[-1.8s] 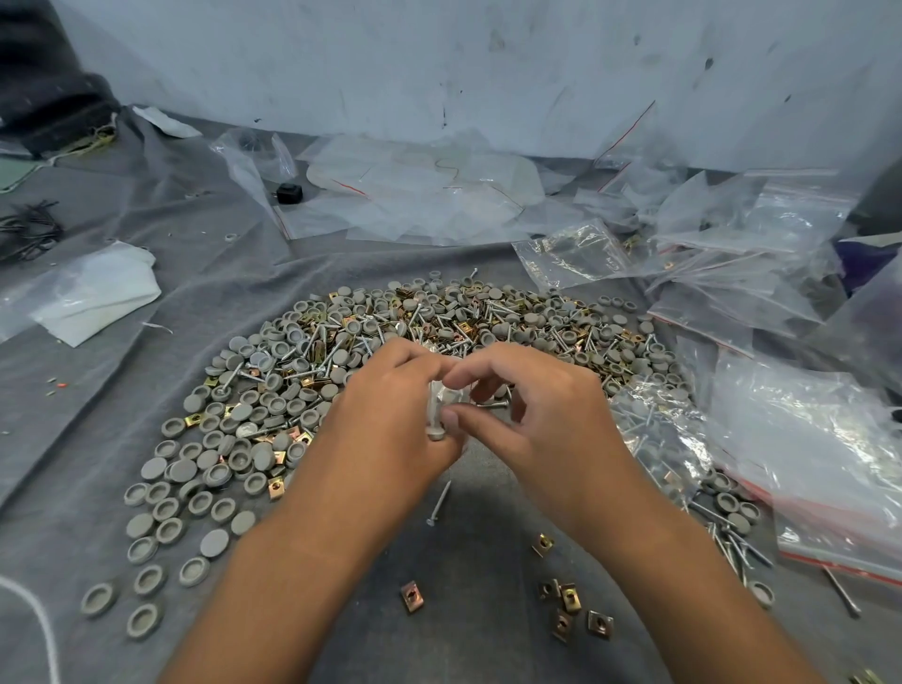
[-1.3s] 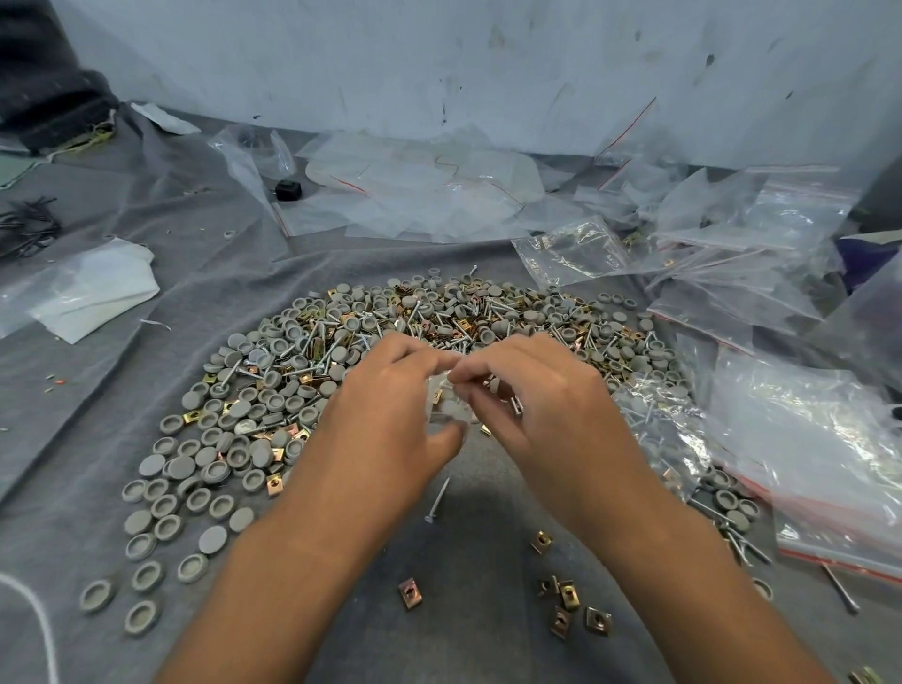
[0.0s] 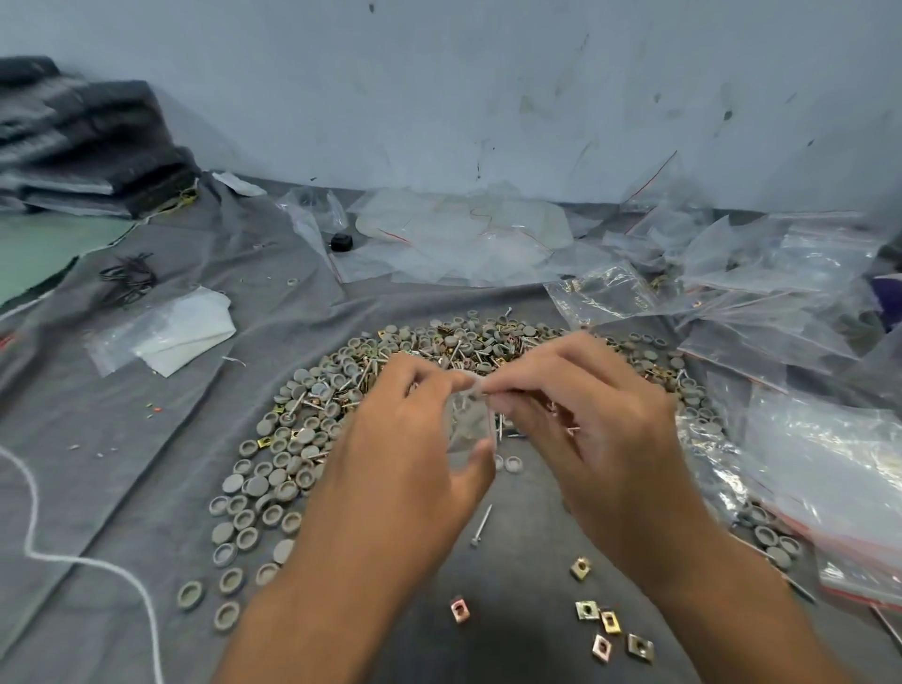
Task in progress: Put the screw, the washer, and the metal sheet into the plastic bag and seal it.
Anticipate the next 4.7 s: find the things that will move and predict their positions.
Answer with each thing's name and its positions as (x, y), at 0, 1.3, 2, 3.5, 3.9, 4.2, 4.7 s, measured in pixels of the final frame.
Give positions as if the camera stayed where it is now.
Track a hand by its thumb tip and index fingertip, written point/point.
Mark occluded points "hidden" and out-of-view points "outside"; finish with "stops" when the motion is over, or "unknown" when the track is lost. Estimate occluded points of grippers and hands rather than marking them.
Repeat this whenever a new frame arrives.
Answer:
clear zip bag with red strip: (468, 420) (510, 413) (522, 435) (526, 429) (530, 434) (542, 438) (535, 452)
clear zip bag with red strip: (709, 458) (709, 458) (709, 458) (863, 469) (875, 485) stops
square brass metal clip: (586, 611) (582, 605) (545, 422) hidden hidden hidden hidden
left hand: (496, 441)/(479, 374) (538, 431)/(531, 367) (550, 449)/(548, 403) (555, 455)/(546, 388) (557, 458)/(551, 394) (573, 470)/(568, 402) (563, 469)/(562, 422)
right hand: (498, 388)/(487, 380) (580, 603)/(567, 588) (538, 425)/(530, 402) (775, 486)/(808, 497) (728, 540)/(739, 553) (692, 436)/(679, 434) (552, 444)/(546, 415)

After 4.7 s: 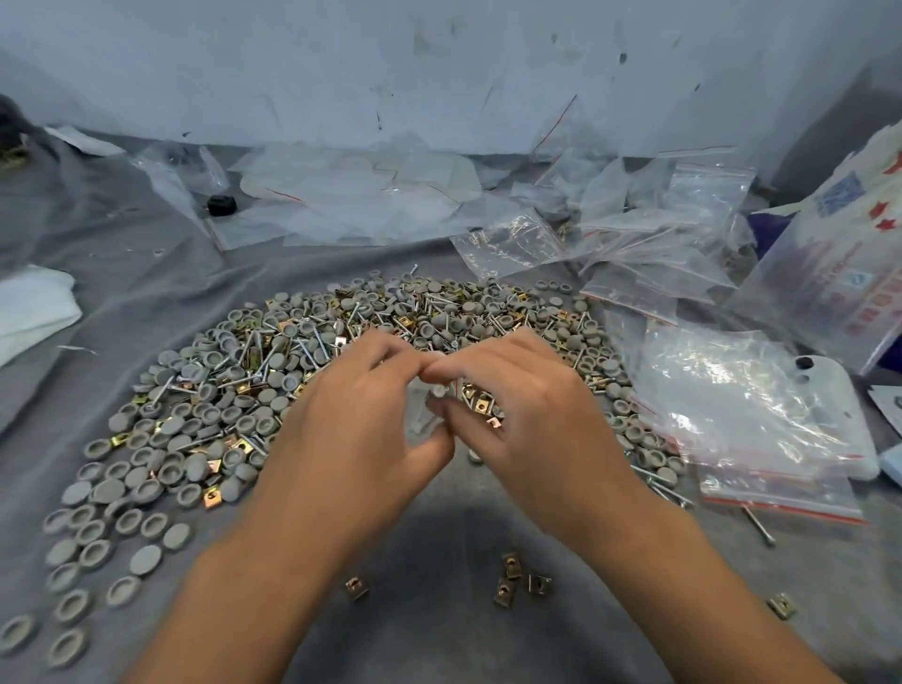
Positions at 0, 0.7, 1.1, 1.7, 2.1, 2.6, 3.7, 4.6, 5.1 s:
clear zip bag with red strip: (421, 409) (429, 400) (434, 406) (426, 412) (430, 398) (431, 399) (415, 391) (421, 386) (414, 378)
left hand: (451, 423)/(449, 375) (462, 423)/(453, 351) (465, 427)/(456, 362) (455, 422)/(450, 385) (455, 420)/(444, 356) (458, 421)/(446, 353) (453, 411)/(436, 345) (465, 393)/(451, 340) (439, 344)/(412, 322)
right hand: (439, 398)/(430, 368) (580, 491)/(598, 478) (573, 459)/(556, 453) (437, 396)/(431, 375) (579, 446)/(595, 433) (614, 501)/(621, 485) (445, 380)/(448, 367) (454, 357)/(439, 329) (446, 310)/(434, 319)

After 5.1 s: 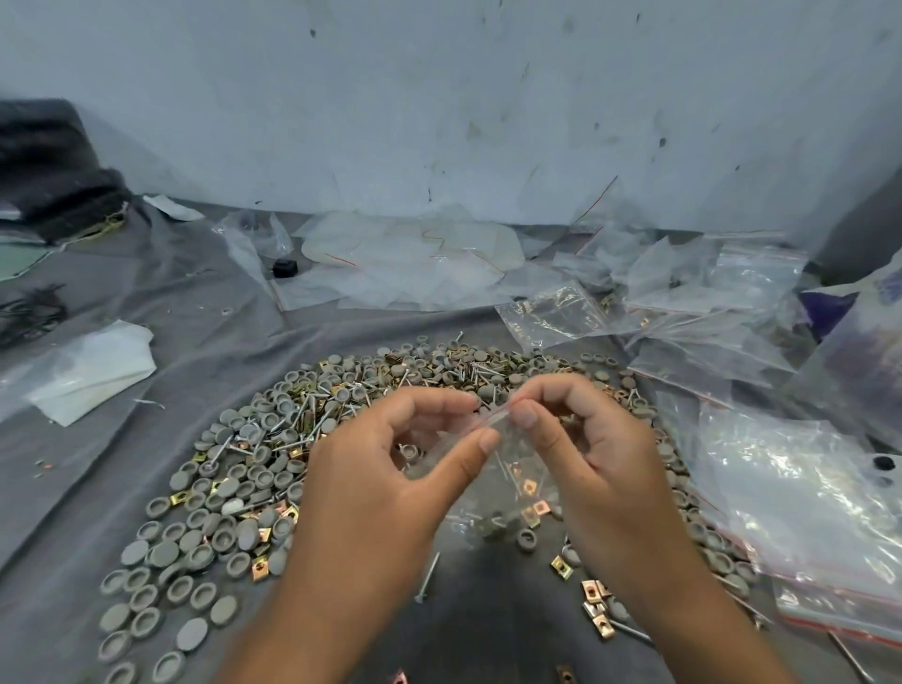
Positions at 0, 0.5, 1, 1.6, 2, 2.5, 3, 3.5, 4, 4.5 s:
clear zip bag with red strip: (482, 472) (484, 481) (485, 475) (509, 450) (514, 448) (499, 460) (618, 323) hidden hidden hidden
clear zip bag with red strip: (789, 487) (789, 487) (789, 487) (789, 487) (789, 487) (789, 487) (789, 487) (789, 487) (804, 457) (431, 407)
left hand: (510, 441)/(481, 413) (488, 428)/(481, 437) (486, 413)/(475, 434) (468, 415)/(462, 417) (455, 410)/(454, 406) (477, 420)/(462, 405) (440, 403)/(450, 381) (441, 402)/(457, 389) (501, 440)/(510, 422) (495, 437)/(491, 434)
right hand: (516, 405)/(503, 411) (496, 412)/(486, 420) (509, 413)/(498, 414) (550, 391)/(531, 395) (574, 387)/(545, 388) (539, 407)/(518, 407) (670, 249)/(665, 254) (735, 368)/(737, 352) (794, 404)/(753, 433) (522, 418)/(489, 403)

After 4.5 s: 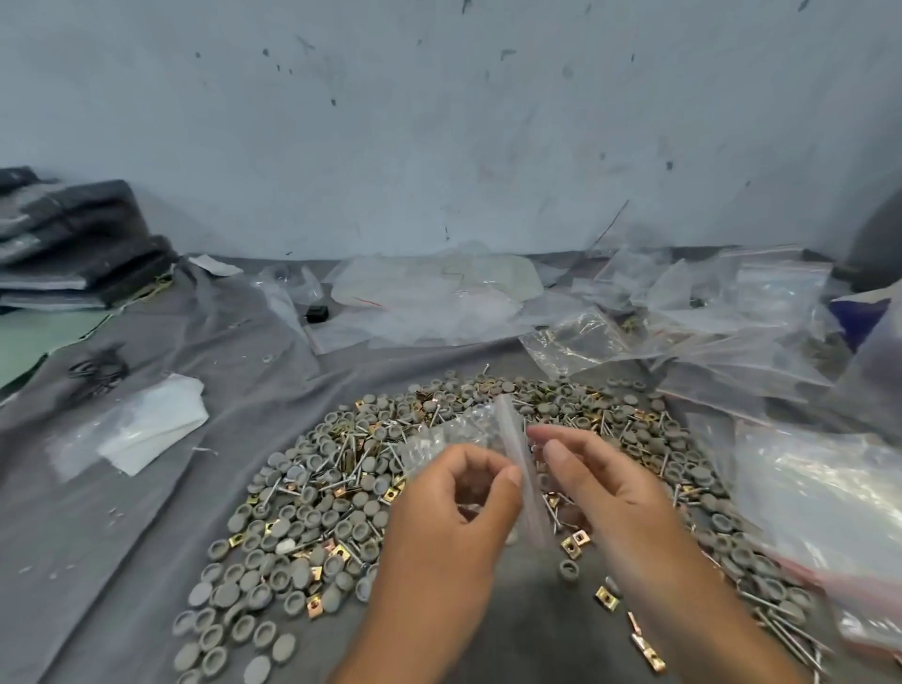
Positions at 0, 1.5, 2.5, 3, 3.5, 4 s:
clear zip bag with red strip: (472, 448) (469, 450) (420, 424) (456, 457) (443, 446) (460, 442)
left hand: (530, 470)/(527, 468) (468, 462)/(467, 430) (443, 499)/(424, 419) (479, 500)/(466, 435) (466, 492)/(441, 413) (471, 509)/(459, 424)
right hand: (555, 452)/(522, 438) (486, 526)/(484, 514) (485, 533)/(479, 502) (503, 453)/(490, 441) (482, 508)/(482, 478) (469, 474)/(477, 454)

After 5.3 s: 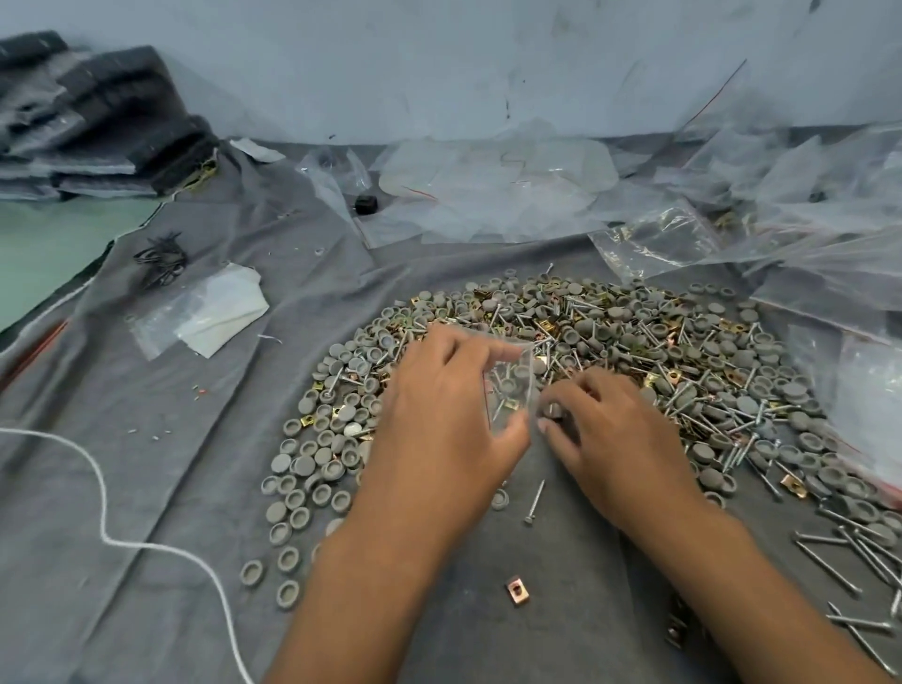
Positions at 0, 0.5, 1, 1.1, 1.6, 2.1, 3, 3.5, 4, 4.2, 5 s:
clear zip bag with red strip: (507, 384) (508, 387) (524, 397) (522, 395) (490, 377) (496, 382) (472, 377) (484, 378) (489, 382) (502, 383) (491, 383)
long silver screw: hidden hidden hidden (571, 438) (571, 438) (571, 438) (571, 438) (571, 438) (577, 404) (549, 352) hidden
long silver screw: hidden hidden hidden (554, 430) (554, 430) (554, 430) (554, 430) (554, 430) (554, 430) (554, 430) (548, 368)
left hand: (534, 410)/(528, 346) (520, 413)/(514, 348) (551, 422)/(546, 360) (545, 418)/(540, 354) (515, 402)/(504, 335) (520, 403)/(511, 343) (501, 406)/(492, 340) (512, 409)/(504, 340) (517, 411)/(508, 339) (531, 416)/(524, 347) (519, 415)/(513, 342)
right hand: (545, 419)/(546, 406) (571, 413)/(567, 404) (533, 395)/(546, 388) (548, 375)/(558, 368) (529, 414)/(534, 403) (519, 365)/(520, 355) (519, 381)/(523, 377) (551, 370)/(548, 356) (563, 395)/(562, 398) (555, 348)/(550, 338) (549, 362)/(546, 368)

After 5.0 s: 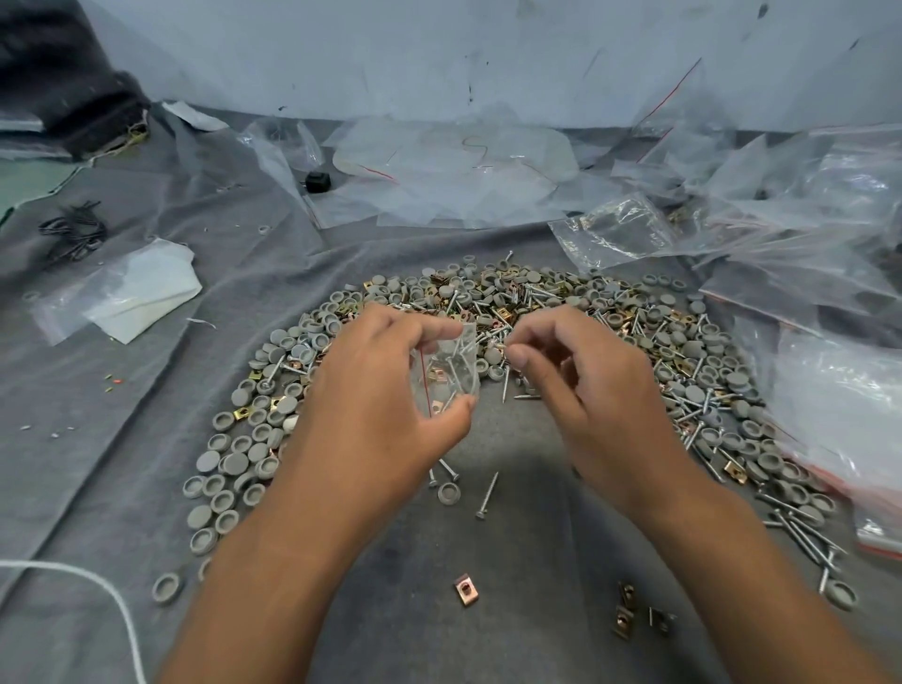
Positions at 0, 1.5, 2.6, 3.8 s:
long silver screw: (488, 495) (470, 455) hidden hidden
left hand: (477, 404)/(471, 325) (466, 389)/(458, 311) (469, 389)/(457, 311) (495, 404)/(485, 324)
right hand: (509, 347)/(505, 353) (442, 441)/(456, 445) (456, 429)/(460, 427) (536, 395)/(552, 387)

